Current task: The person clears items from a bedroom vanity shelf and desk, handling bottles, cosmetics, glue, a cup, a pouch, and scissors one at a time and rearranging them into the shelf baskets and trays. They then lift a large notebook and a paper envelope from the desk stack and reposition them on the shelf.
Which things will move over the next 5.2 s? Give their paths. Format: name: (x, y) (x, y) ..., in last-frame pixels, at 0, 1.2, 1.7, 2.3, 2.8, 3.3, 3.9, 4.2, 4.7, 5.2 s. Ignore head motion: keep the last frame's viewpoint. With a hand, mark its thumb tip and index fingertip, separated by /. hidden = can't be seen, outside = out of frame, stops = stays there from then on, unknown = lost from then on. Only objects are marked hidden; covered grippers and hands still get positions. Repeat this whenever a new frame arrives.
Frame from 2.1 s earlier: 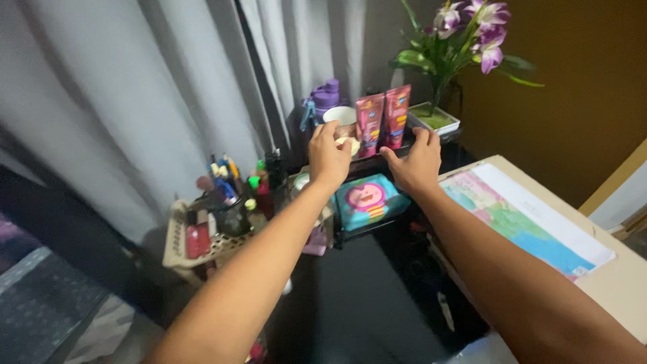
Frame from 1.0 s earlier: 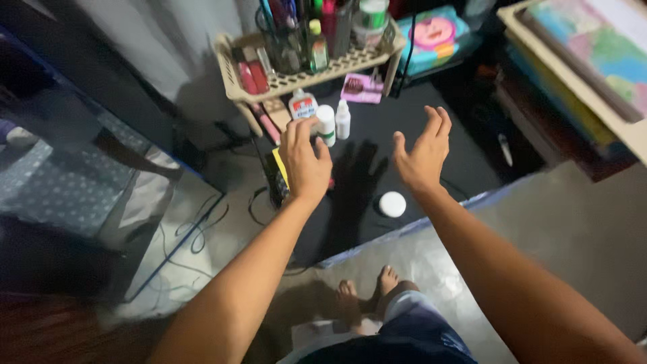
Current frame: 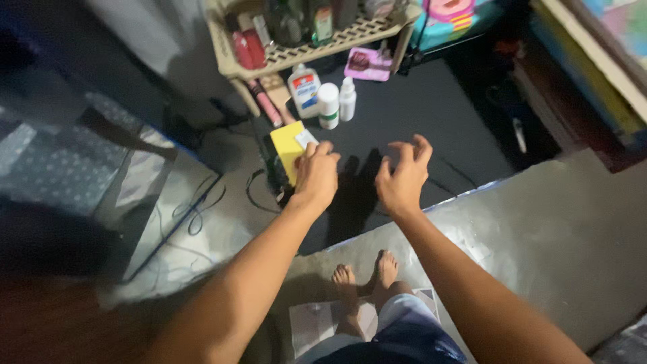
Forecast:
small white and pink tube: (308, 143) (332, 127) (466, 29) outside outside outside outside outside outside outside
left hand: (334, 174)/(338, 160) (356, 147)/(364, 135) (450, 97)/(464, 73) outside outside outside outside outside (458, 28)/outside (352, 156)/(337, 117)
right hand: (388, 159)/(394, 146) (416, 136)/(420, 134) (460, 50)/(453, 47) outside outside outside outside outside outside (382, 123)/(406, 80)

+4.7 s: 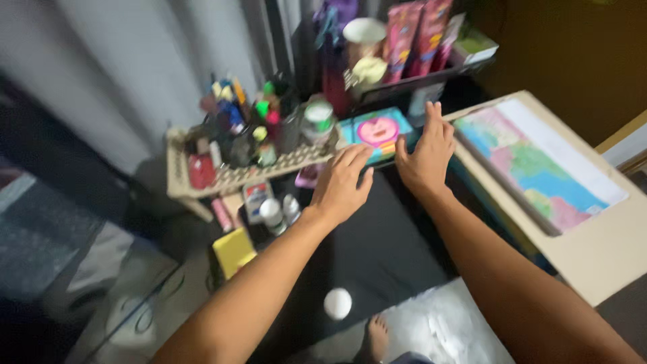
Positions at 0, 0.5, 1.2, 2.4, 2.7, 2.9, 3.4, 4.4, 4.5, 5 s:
white bottle with green label: (272, 215) (272, 215) (270, 214) (337, 203) (357, 199) (369, 185) (405, 168) (433, 111) (432, 114) (437, 119)
left hand: (370, 172)/(370, 150) (286, 275)/(272, 239) (213, 299)/(186, 271) (317, 206)/(331, 204) (357, 211)/(362, 201) (360, 195)/(373, 188) (409, 174)/(408, 166) (428, 131)/(422, 109) (424, 134)/(419, 112) (420, 109)/(423, 119)
right hand: (402, 140)/(431, 104) (317, 241)/(334, 207) (258, 230)/(265, 198) (350, 188)/(347, 175) (379, 178)/(370, 167) (395, 190)/(375, 174) (411, 191)/(411, 166) (478, 131)/(483, 117) stops

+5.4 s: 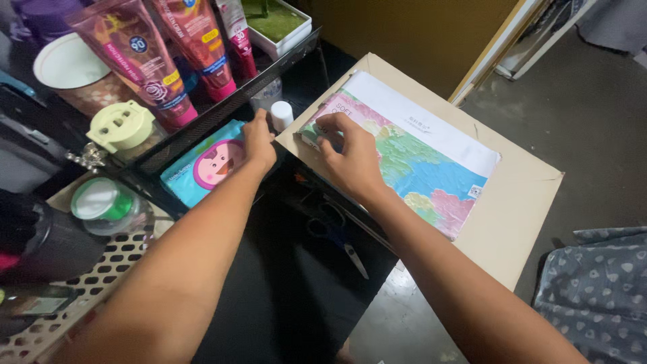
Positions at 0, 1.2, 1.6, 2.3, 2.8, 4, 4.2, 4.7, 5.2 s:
small white spray bottle: hidden (123, 355) (162, 315) outside (220, 258) (270, 119) stops
left hand: (262, 105)/(274, 114) (150, 320)/(88, 299) (180, 301)/(168, 285) (146, 326)/(169, 286) (225, 232)/(226, 218) (277, 127)/(269, 116) (280, 127)/(272, 115) (275, 133)/(258, 113) (265, 250)/(252, 220)
right hand: (320, 139)/(319, 122) (221, 329)/(214, 294) (250, 340)/(249, 306) (208, 338)/(200, 314) (266, 259)/(255, 246) (308, 174)/(306, 156) (309, 174)/(306, 158) (305, 182)/(304, 165) (275, 254)/(278, 214)

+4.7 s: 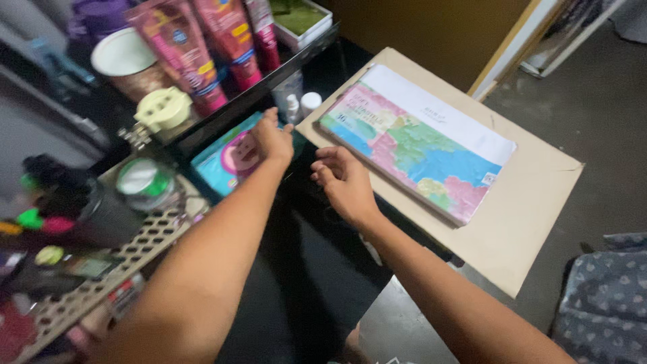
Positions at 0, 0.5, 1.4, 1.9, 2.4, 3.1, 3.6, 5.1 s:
pink spouted sachet: (184, 242) (184, 242) (184, 242) (216, 252) (222, 270) (228, 308) (167, 256) (123, 220)
left hand: (293, 124)/(277, 105) (281, 230)/(270, 202) (240, 256)/(221, 234) (230, 260)/(194, 243) (219, 249)/(215, 240) (201, 273)/(212, 263) (141, 255)/(145, 255) (81, 254)/(31, 261)
right hand: (319, 166)/(319, 151) (290, 233)/(294, 195) (265, 264)/(261, 227) (272, 261)/(271, 226) (268, 257)/(279, 228) (255, 261)/(249, 261) (211, 227)/(206, 221) (150, 191)/(148, 182)

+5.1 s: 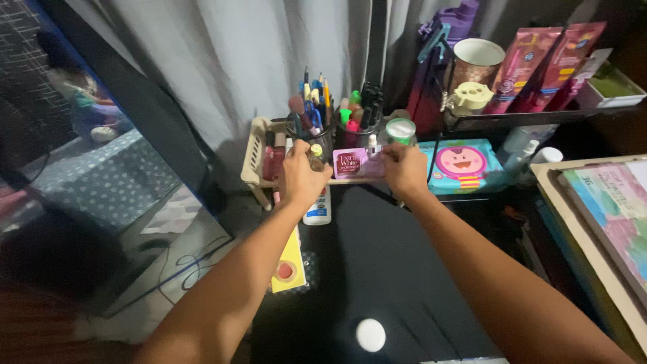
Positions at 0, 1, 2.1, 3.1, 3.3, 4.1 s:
round white jar: (370, 335) (370, 335) (370, 335) (374, 320) (382, 288) (379, 218)
left hand: (328, 166)/(308, 151) (314, 173)/(291, 157) (373, 316)/(375, 292) (378, 336)/(379, 298) (384, 304)/(391, 268) (312, 180)/(312, 178)
right hand: (384, 156)/(385, 149) (390, 168)/(398, 143) (460, 340)/(481, 304) (408, 313)/(405, 317) (399, 284)/(393, 279) (392, 218)/(391, 217)

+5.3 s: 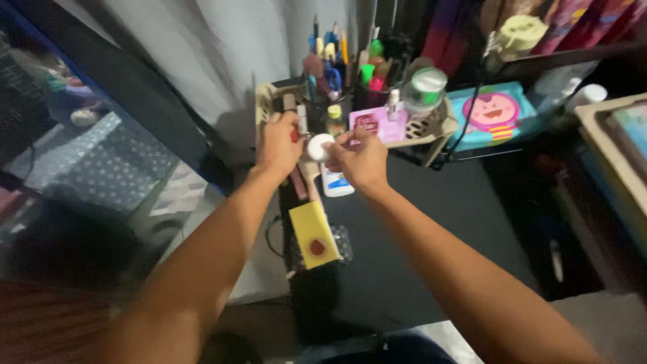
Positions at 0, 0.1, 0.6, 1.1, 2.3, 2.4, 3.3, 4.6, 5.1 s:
round white jar: (320, 148) (315, 147) (307, 145) (314, 142) (311, 157) stops
left hand: (303, 141)/(297, 125) (303, 137)/(300, 120) (304, 125)/(304, 121) (319, 152)/(317, 133) (316, 226)/(304, 206) (311, 237)/(294, 219) (332, 239)/(320, 221) (420, 117)/(408, 101) (410, 135)/(420, 123)
right hand: (327, 147)/(336, 147) (321, 144)/(330, 142) (316, 142)/(326, 139) (327, 149)/(327, 142) (419, 276)/(444, 245) (418, 289)/(440, 258) (432, 297)/(452, 267) (456, 219)/(473, 200) (459, 225)/(474, 206)

